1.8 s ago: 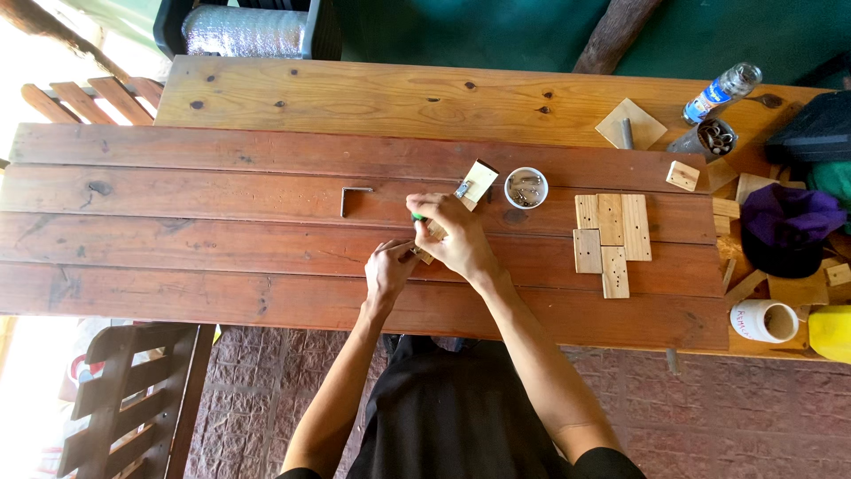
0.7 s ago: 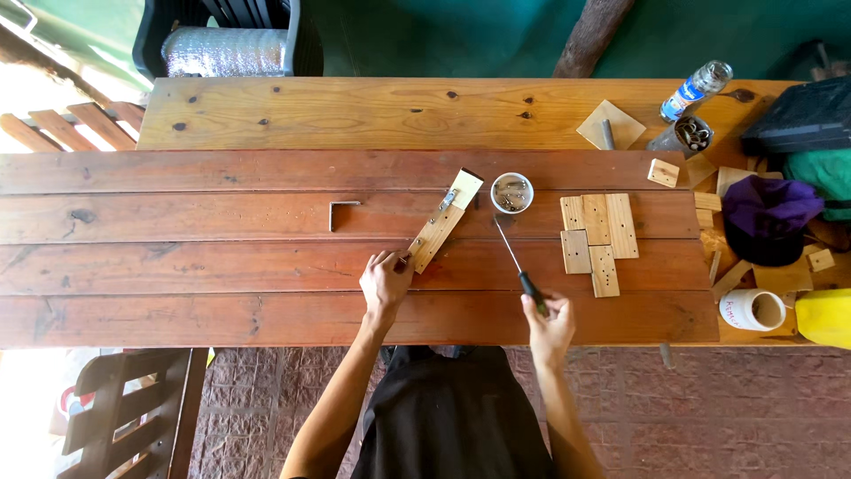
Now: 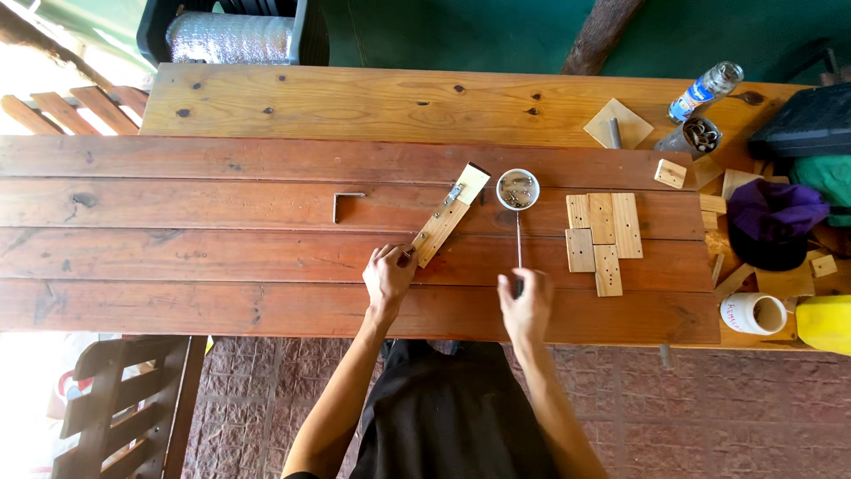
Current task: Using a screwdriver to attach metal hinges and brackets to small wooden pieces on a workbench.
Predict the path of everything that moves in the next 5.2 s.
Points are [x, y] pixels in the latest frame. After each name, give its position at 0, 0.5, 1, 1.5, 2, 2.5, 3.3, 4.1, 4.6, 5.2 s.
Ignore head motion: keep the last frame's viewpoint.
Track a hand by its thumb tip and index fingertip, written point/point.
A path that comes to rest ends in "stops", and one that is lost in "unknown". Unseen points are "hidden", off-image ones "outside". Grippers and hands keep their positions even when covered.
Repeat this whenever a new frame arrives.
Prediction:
screwdriver with black and green handle: [519, 262] [521, 270] [521, 270] [521, 270] [521, 270] [521, 270] [521, 270] [521, 270] [526, 264] [470, 248]
right hand: [501, 277]/[515, 271] [412, 245]/[417, 244] [411, 246]/[414, 247] [419, 249]/[414, 249] [443, 235]/[446, 227] [467, 239]/[472, 230] [529, 190]/[523, 188] [508, 234]/[516, 228] [525, 281]/[534, 268] [485, 262]/[476, 253]

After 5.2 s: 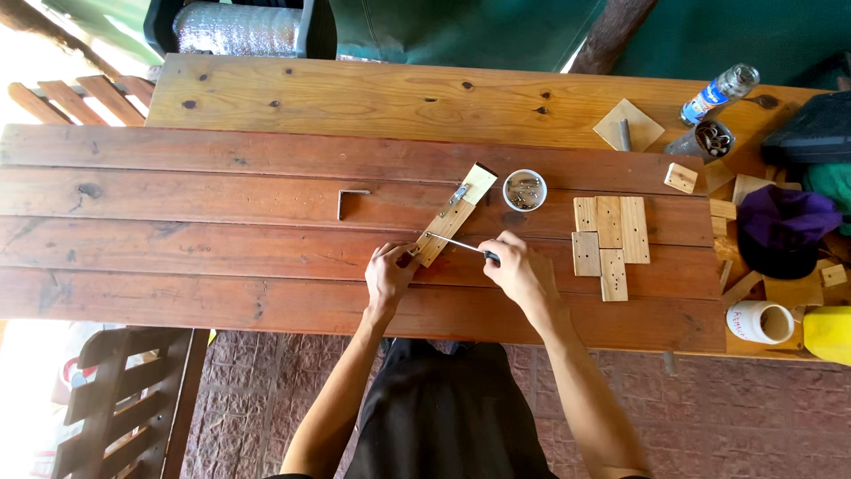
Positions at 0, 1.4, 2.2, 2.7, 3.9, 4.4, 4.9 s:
screwdriver with black and green handle: [476, 249] [402, 220] [417, 217] [425, 215] [415, 211] [418, 211] [436, 211]
wooden piece with metal hinge and pale flap: [451, 221] [456, 212] [432, 226] stops
right hand: [491, 263]/[482, 253] [404, 200]/[394, 195] [426, 189]/[425, 212] [432, 194]/[444, 212] [431, 177]/[419, 191] [430, 186]/[418, 188] [465, 178]/[435, 191]

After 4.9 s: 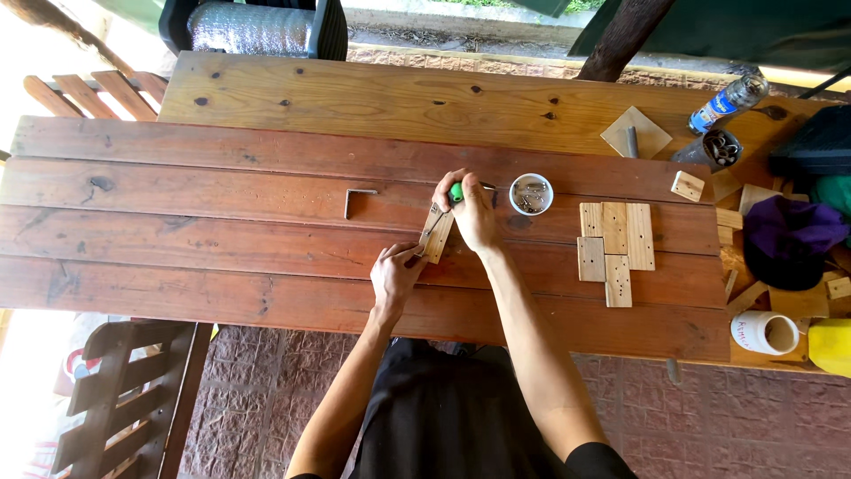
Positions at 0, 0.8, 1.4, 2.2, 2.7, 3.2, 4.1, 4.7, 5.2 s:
screwdriver with black and green handle: [445, 209] [531, 218] [578, 274] [536, 276] stops
wooden piece with metal hinge and pale flap: [439, 228] [442, 221] [443, 223] [443, 221] [443, 220] [445, 208] [442, 220] stops
right hand: [474, 178]/[444, 191] [533, 212]/[537, 194] [553, 312]/[559, 288] [529, 304]/[552, 299] [440, 247]/[449, 250] [424, 231]/[431, 233] [548, 204]/[548, 201] [560, 224]/[563, 215] [540, 201]/[545, 189]

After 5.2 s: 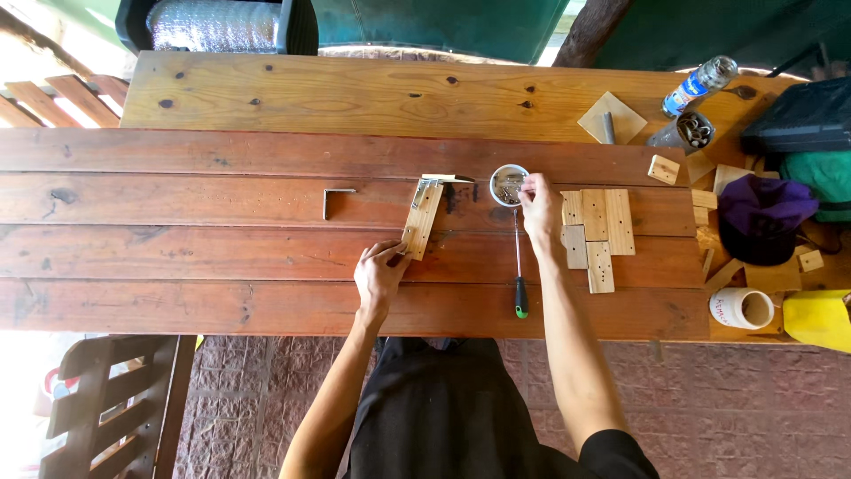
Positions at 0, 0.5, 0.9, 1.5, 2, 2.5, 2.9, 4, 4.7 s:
metal L-shaped bracket: [403, 243] [405, 243] [404, 243] [402, 251] [418, 264] [430, 248] [434, 247] [347, 205] [341, 194]
left hand: [409, 257]/[405, 245] [410, 257]/[406, 245] [411, 257]/[405, 245] [404, 258]/[404, 246] [409, 269]/[410, 258] [427, 266]/[431, 262] [433, 256]/[431, 248] [349, 214]/[338, 182] [327, 196]/[336, 192]
right hand: [520, 193]/[524, 181] [513, 193]/[516, 182] [503, 205]/[503, 200] [401, 259]/[402, 253] [423, 269]/[422, 264] [446, 280]/[445, 277] [442, 284]/[443, 281] [449, 287]/[447, 283] [449, 286]/[447, 283]

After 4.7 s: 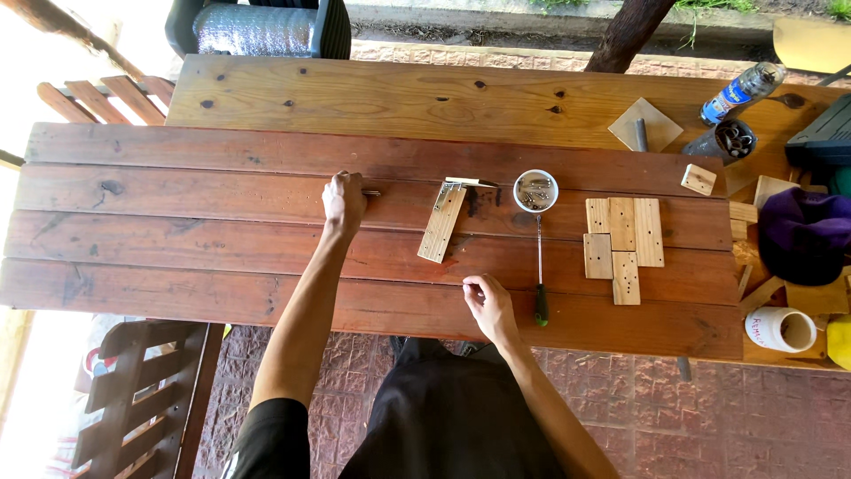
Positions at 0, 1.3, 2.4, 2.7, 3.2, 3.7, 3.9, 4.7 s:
screwdriver with black and green handle: [540, 275] [540, 275] [542, 271] [529, 278] [481, 237] [477, 220] [465, 200] [439, 178]
left hand: [350, 194]/[359, 191] [346, 200]/[353, 195] [453, 249]/[428, 222] [436, 222]/[430, 212] [439, 212]/[436, 200] [436, 212]/[437, 199] [436, 212]/[435, 199] [438, 212]/[436, 207]
right hand: [466, 288]/[464, 284] [467, 287]/[464, 285] [537, 294]/[549, 284] [526, 298]/[535, 288] [492, 252]/[484, 240] [492, 228]/[479, 221] [471, 207]/[472, 209] [416, 191]/[419, 182]

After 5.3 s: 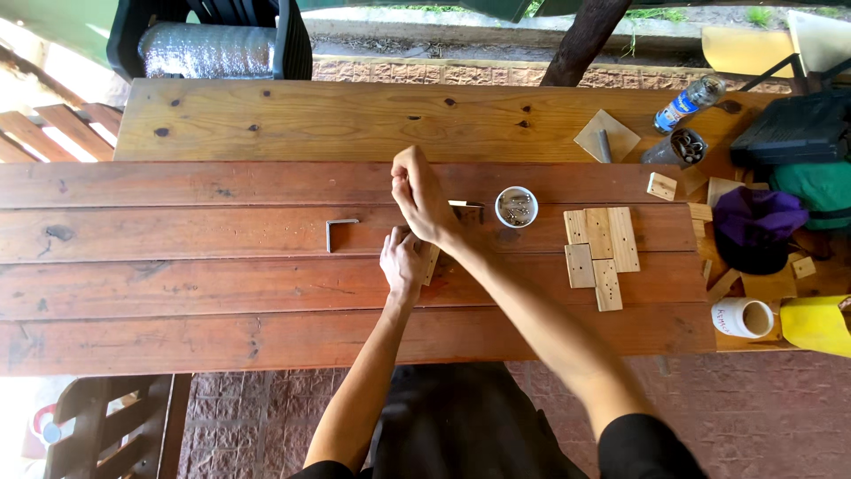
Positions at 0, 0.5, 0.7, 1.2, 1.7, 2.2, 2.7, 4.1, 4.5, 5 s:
screwdriver with black and green handle: [406, 190] [410, 205] [409, 208] [418, 209] [423, 211] [421, 214] [431, 211] [493, 256] [543, 298] [541, 295]
left hand: [426, 239]/[418, 248] [423, 241]/[421, 235] [419, 243]/[417, 241] [418, 246]/[419, 244] [421, 244]/[420, 239] [424, 237]/[422, 229] stops
right hand: [400, 179]/[397, 175] [407, 193]/[395, 183] [407, 191]/[394, 195] [396, 200]/[398, 201] [404, 199]/[414, 197] [424, 184]/[406, 209] [416, 200]/[414, 202] [515, 273]/[518, 258] [543, 326]/[549, 312] [508, 299]/[517, 288]

